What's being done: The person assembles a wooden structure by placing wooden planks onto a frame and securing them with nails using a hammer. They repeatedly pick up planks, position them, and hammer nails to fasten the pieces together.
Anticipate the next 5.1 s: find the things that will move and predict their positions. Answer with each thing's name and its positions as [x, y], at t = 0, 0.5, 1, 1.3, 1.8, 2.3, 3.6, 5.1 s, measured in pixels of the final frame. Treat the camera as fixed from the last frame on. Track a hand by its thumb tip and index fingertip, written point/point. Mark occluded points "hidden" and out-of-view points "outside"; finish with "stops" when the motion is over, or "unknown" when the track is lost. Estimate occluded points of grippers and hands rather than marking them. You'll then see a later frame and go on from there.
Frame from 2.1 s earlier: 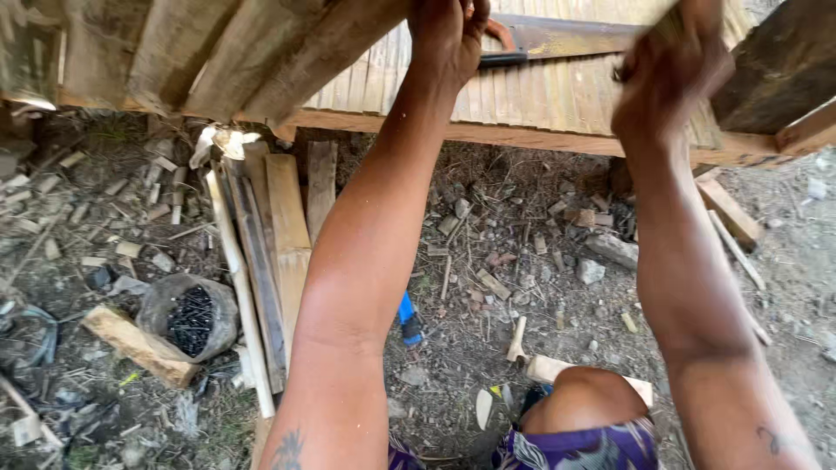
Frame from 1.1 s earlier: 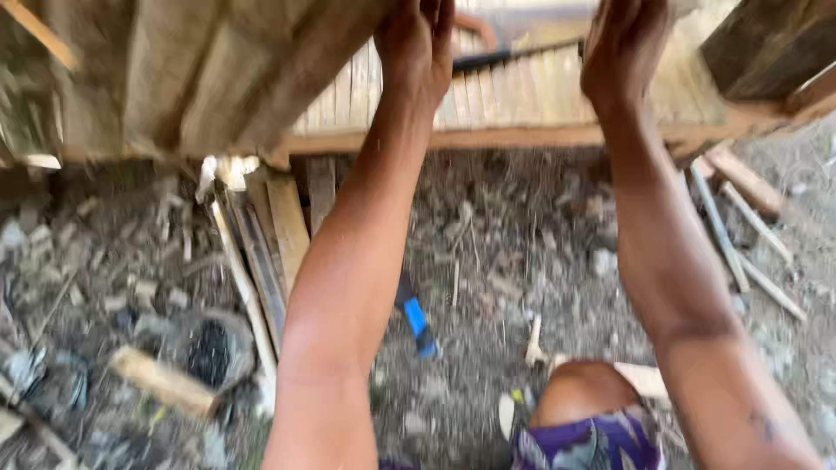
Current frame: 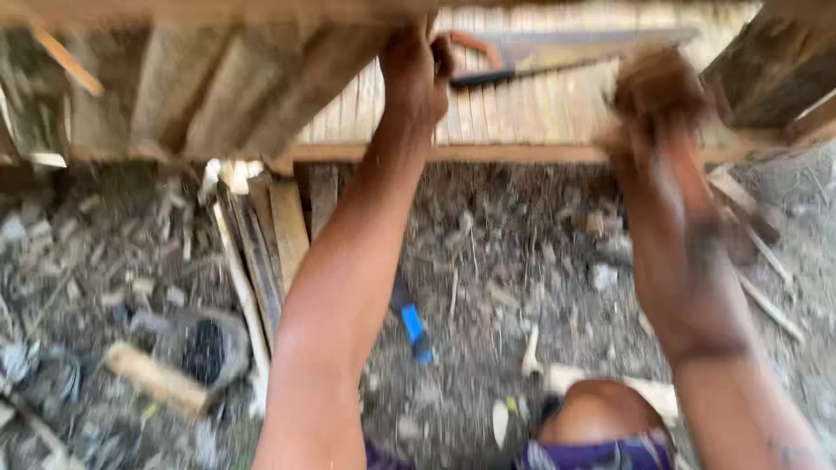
claw hammer: [690, 183] [677, 21] [593, 63] [550, 84] [490, 114] [326, 330] [323, 235] [460, 285]
split bamboo slat with dark-stained inside: [290, 232] [290, 232] [290, 232] [290, 232] [290, 232] [290, 232] [290, 232] [359, 139]
left hand: outside/[428, 11] outside [418, 2]/[433, 11] [413, 9]/[427, 23] [400, 162]/[393, 157] [261, 264]/[260, 261] [276, 286]/[276, 285] [375, 146]/[381, 141]
right hand: [625, 6]/[622, 12] outside outside outside [514, 149]/[525, 129] [350, 280]/[352, 253] [352, 226]/[377, 210] [417, 110]/[421, 93]

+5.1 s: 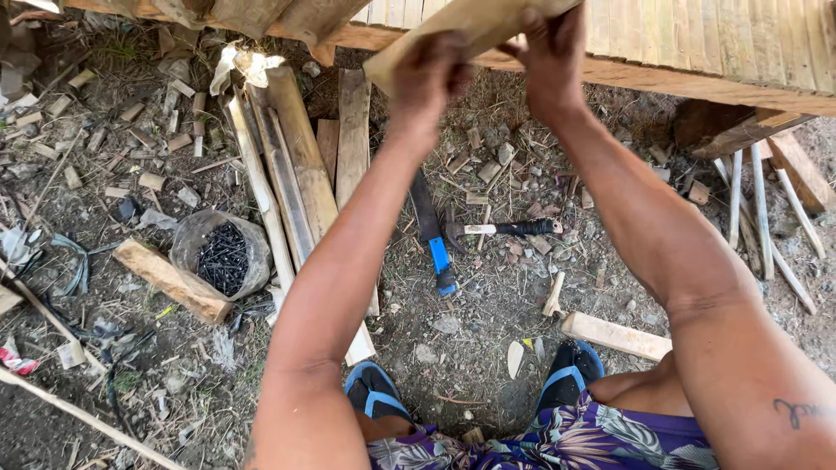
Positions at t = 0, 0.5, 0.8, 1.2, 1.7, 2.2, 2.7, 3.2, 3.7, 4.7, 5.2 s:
split bamboo slat with dark-stained inside: [470, 29] [436, 2] [437, 0] [464, 110] [496, 175] [511, 188] [482, 189] stops
tan split bamboo slat: [303, 157] [303, 157] [303, 157] [303, 157] [301, 169] [345, 183] [494, 55] [432, 10] outside [421, 3] [386, 42]
left hand: [455, 52]/[459, 48] [398, 45]/[389, 61] [390, 41]/[368, 49] [318, 182]/[312, 183] [339, 234]/[299, 207] [412, 224]/[383, 230] [405, 140]/[360, 94] [396, 50]/[357, 41] [379, 20]/[365, 37] [380, 23]/[348, 41] [282, 157]/[274, 156]
right hand: [519, 10]/outside outside outside [510, 136]/[492, 121] [506, 170]/[495, 160] [395, 198]/[392, 171] [450, 107]/[453, 85] unknown

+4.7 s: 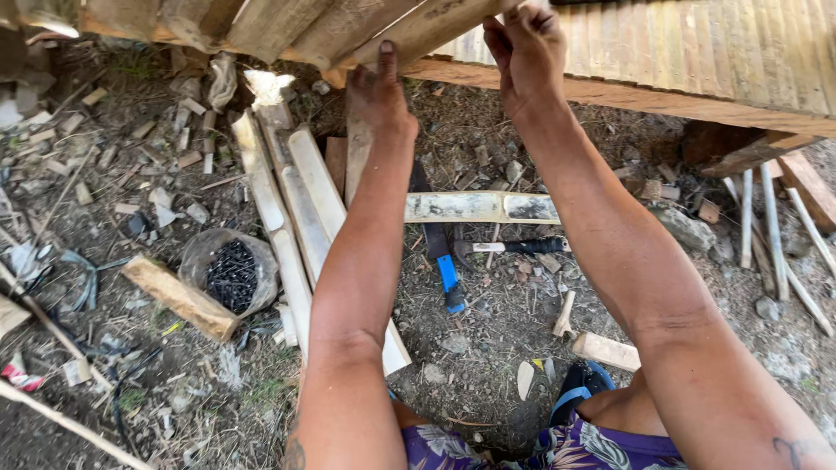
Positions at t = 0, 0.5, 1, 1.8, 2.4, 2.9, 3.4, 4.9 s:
claw hammer: [503, 247] [503, 247] [503, 247] [503, 247] [503, 247] [494, 243] [600, 156] outside
tan split bamboo slat: [431, 29] [396, 65] [395, 64] [420, 41] [451, 7] [435, 17] [421, 26] outside
left hand: [390, 46]/[357, 63] [290, 176]/[282, 175] [252, 278]/[253, 277] [247, 221]/[238, 215] [577, 32]/[589, 34] unknown
right hand: [510, 4]/[516, 13] [488, 10]/[499, 1] [498, 16]/[487, 18] [499, 16]/[480, 65] [485, 41]/[478, 30] [505, 261]/[492, 228] [611, 188]/[608, 186] outside/[793, 54]

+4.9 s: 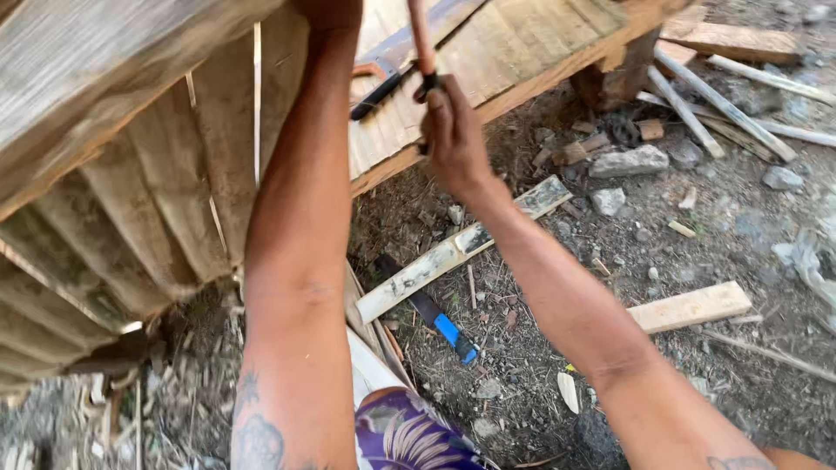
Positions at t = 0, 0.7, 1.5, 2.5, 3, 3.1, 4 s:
claw hammer: [425, 59] [443, 17] [387, 109] [331, 143] [502, 119] [325, 129] [340, 120]
tan split bamboo slat: [281, 91] [270, 59] hidden [296, 113] [304, 86] [309, 94] [313, 105]
right hand: [434, 87]/[416, 99] [439, 50]/[414, 67] [407, 121]/[391, 148] [406, 77]/[382, 97] [380, 50]/[366, 74] [396, 89]/[379, 104] [391, 61]/[374, 81]

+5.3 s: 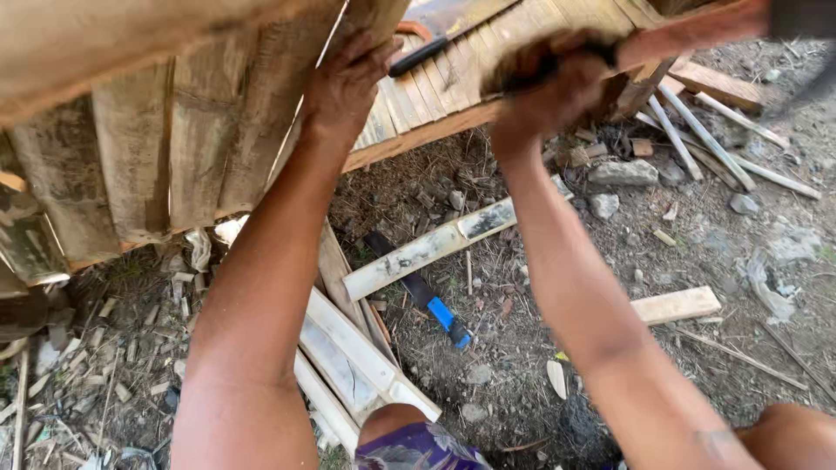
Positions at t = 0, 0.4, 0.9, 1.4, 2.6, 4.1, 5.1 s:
claw hammer: [653, 46] [497, 133] [395, 268] [364, 311] [379, 236] [440, 178] [379, 214]
tan split bamboo slat: [355, 46] [295, 160] [302, 172] [308, 183] [292, 188] [305, 169] [275, 193]
left hand: [362, 85]/[383, 60] [350, 138]/[342, 117] [271, 396]/[272, 394] [266, 383]/[257, 386] [312, 193]/[305, 191] [298, 190]/[301, 188] [301, 183]/[290, 176]
right hand: [578, 33]/[544, 43] [480, 179]/[478, 176] [404, 293]/[416, 282] [376, 325]/[384, 309] [390, 223]/[395, 198] [443, 203]/[458, 206] [401, 214]/[418, 197]

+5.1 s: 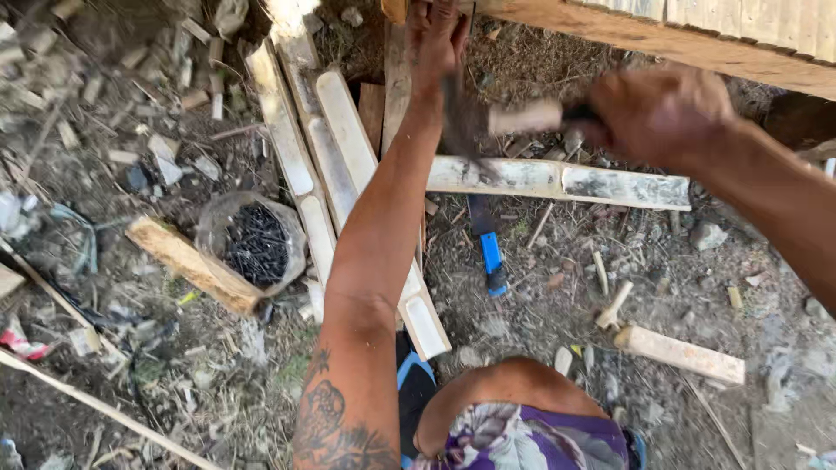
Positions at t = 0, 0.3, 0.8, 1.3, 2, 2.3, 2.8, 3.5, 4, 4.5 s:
claw hammer: [522, 120] [516, 137] [538, 70] [520, 165] [542, 267] [554, 267] stops
split bamboo slat with dark-stained inside: [555, 181] [555, 181] [555, 181] [555, 181] [593, 182] [713, 176] outside outside [574, 29] [587, 18]
tan split bamboo slat: [444, 4] [473, 9] [469, 3] outside outside outside outside outside hidden hidden
left hand: [449, 10]/outside [444, 26]/outside [445, 16]/outside [440, 19]/outside [476, 184]/[479, 173] [498, 176]/[499, 164] [550, 37]/[527, 45] [579, 23]/[573, 39] [266, 220]/[262, 216] [264, 225]/[264, 228]
right hand: [583, 145]/[612, 137] [577, 123]/[613, 112] [582, 110]/[626, 110] [556, 151]/[584, 129] [572, 264]/[583, 260] [560, 203]/[568, 191] outside outside outside/[647, 2] [642, 1]/outside

